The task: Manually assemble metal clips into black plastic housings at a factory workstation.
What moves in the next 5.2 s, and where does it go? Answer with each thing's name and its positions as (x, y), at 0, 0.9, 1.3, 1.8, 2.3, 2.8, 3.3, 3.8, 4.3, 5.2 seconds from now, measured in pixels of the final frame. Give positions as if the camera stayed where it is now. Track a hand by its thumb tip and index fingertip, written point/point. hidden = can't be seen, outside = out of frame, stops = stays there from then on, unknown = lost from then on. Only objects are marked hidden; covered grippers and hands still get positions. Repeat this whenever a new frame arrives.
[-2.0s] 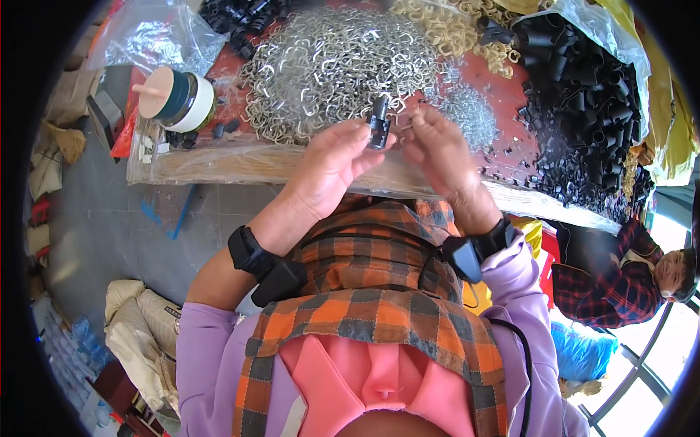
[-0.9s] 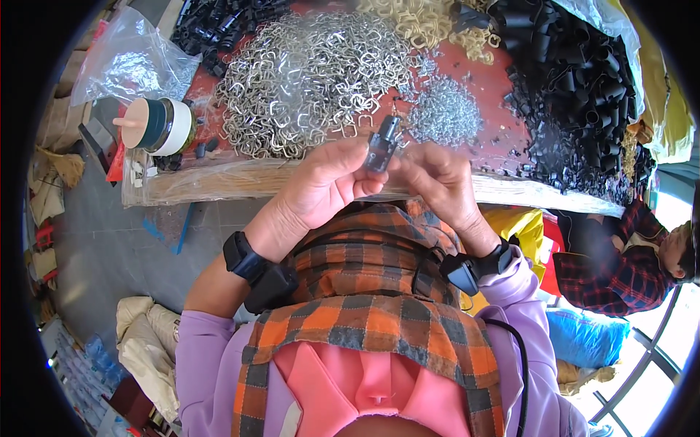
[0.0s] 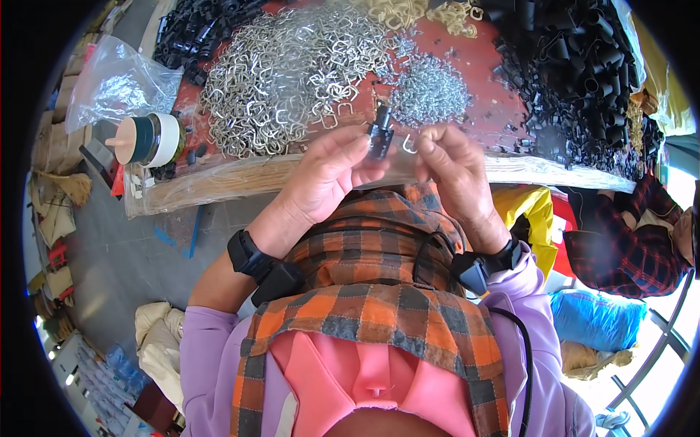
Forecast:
black plastic stemmed insert: (380, 134) (392, 158) (404, 152) (399, 159) (392, 157) (396, 146) (384, 137) (374, 135) (393, 128) (404, 153)
U-shaped metal clip: (409, 144) hidden hidden hidden hidden (397, 155) (384, 147) (375, 145) hidden hidden
beige plastic clip: hidden hidden hidden hidden hidden hidden hidden hidden (415, 147) (405, 168)
left hand: (362, 141)/(383, 135) (377, 165)/(393, 165) (387, 156)/(405, 157) (385, 167)/(402, 164) (381, 166)/(398, 160) (387, 157)/(399, 141) (372, 145)/(385, 137) (362, 146)/(376, 134) (378, 139)/(395, 127) (393, 159)/(408, 157)
right hand: (420, 145)/(415, 149) (405, 174)/(407, 172) (419, 171)/(417, 161) (421, 189)/(406, 176) (392, 174)/(412, 157) (446, 163)/(448, 139) (513, 73)/(516, 55) (469, 65)/(468, 54) (418, 153)/(417, 137) (416, 156)/(420, 140)

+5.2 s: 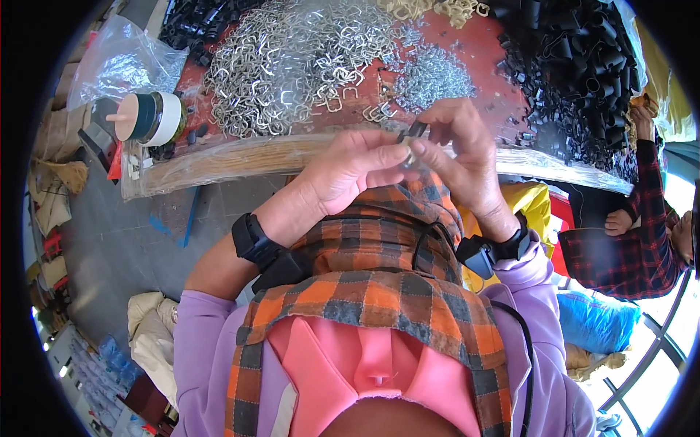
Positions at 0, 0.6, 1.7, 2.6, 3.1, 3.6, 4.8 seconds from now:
black plastic stemmed insert: (409, 140) (388, 125) (390, 139) (404, 136) (421, 135) (407, 131) hidden
beige plastic clip: (409, 154) (386, 131) (389, 147) (402, 144) hidden hidden hidden
left hand: (398, 145)/(412, 145) (378, 126)/(388, 128) (381, 142)/(391, 142) (390, 141)/(399, 138) (416, 142)/(427, 137) (398, 133)/(407, 139) (414, 158)/(414, 150)
right hand: (421, 143)/(425, 127) (521, 84)/(523, 76) (522, 96)/(527, 90) (499, 109)/(496, 94) (428, 150)/(435, 131) (550, 70)/(558, 63) (440, 186)/(440, 147)

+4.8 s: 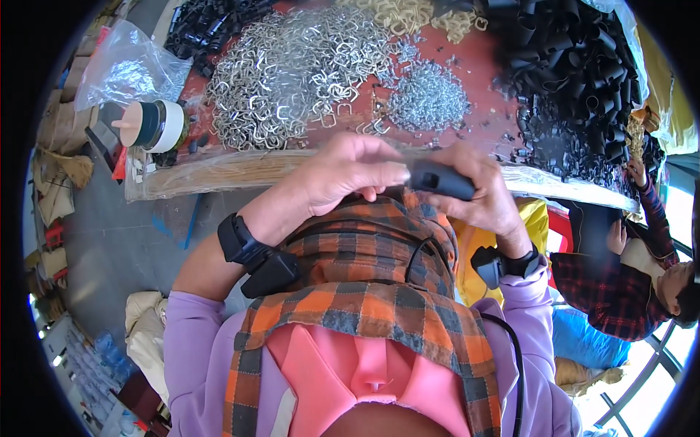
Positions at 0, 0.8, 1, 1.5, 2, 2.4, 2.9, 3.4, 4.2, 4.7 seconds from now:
black tubular plastic housing: (441, 180) (427, 208) (433, 203) (429, 183) (448, 208) hidden hidden hidden hidden hidden
black plastic stemmed insert: hidden hidden hidden hidden hidden hidden hidden (344, 91) (393, 128) (417, 151)
left hand: (403, 173)/(405, 165) (409, 182)/(410, 151) (425, 205)/(434, 157) (421, 189)/(427, 151) (435, 199)/(432, 163) (342, 32)/(335, 9) (289, 7)/outside (348, 70)/(357, 80) (389, 145)/(399, 138) (406, 156)/(419, 161)
right hand: (428, 201)/(429, 162) (410, 235)/(402, 166) (419, 238)/(408, 169) (449, 211)/(419, 151) (453, 219)/(439, 172) (527, 247)/(539, 237) (530, 200)/(537, 186) (487, 115)/(492, 112) (464, 131)/(466, 126) (420, 173)/(422, 165)

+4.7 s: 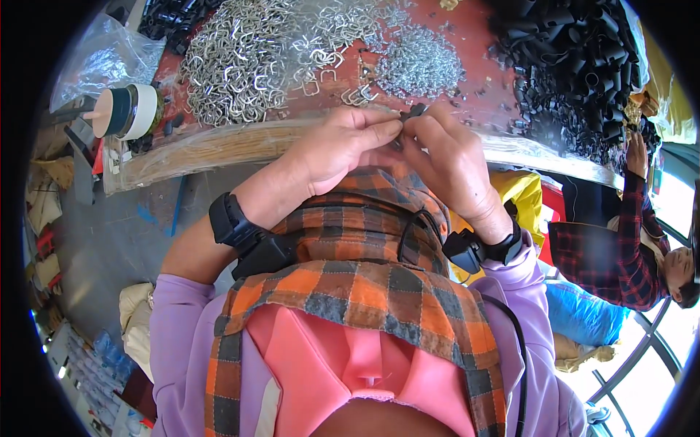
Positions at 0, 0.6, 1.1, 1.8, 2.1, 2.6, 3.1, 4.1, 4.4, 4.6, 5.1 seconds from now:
black plastic stemmed insert: (408, 118) (412, 126) (421, 139) (419, 132) (362, 98) (289, 99) (315, 76) (363, 86) (367, 97) (372, 100) (392, 115)
U-shaped metal clip: hidden hidden hidden hidden hidden hidden (343, 75) (381, 93) (382, 116) (385, 121) hidden
left hand: (396, 123)/(410, 129) (395, 126)/(410, 129) (410, 132)/(424, 135) (402, 133)/(418, 131) (341, 101)/(360, 102) (268, 104)/(288, 99) (300, 88)/(314, 80) (349, 96)/(363, 86) (349, 109)/(365, 97) (352, 114)/(368, 99) (373, 118)/(392, 109)
right hand: (412, 142)/(414, 133) (421, 149)/(422, 138) (425, 172)/(423, 145) (413, 176)/(419, 143) (445, 104)/(447, 80) (336, 63)/(338, 54) (354, 74)/(342, 84) (386, 113)/(385, 100) (388, 105)/(385, 113) (392, 116)/(389, 123) (413, 123)/(416, 117)

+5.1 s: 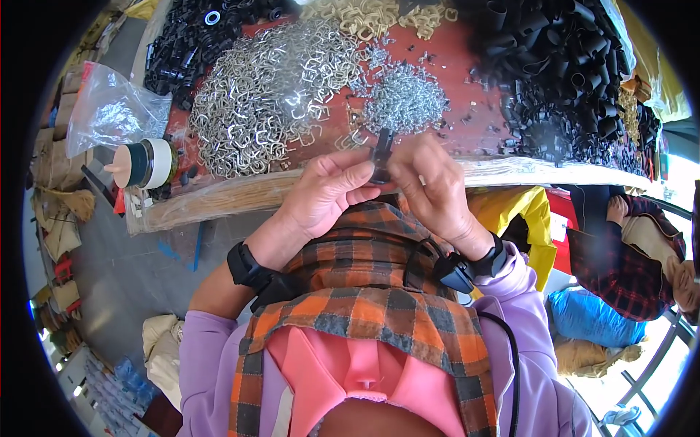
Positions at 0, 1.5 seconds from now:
black plastic stemmed insert: (380, 158) (352, 150)
left hand: (362, 164)/(379, 152) (338, 159)/(348, 150)
right hand: (398, 164)/(399, 159) (451, 76)/(451, 84)

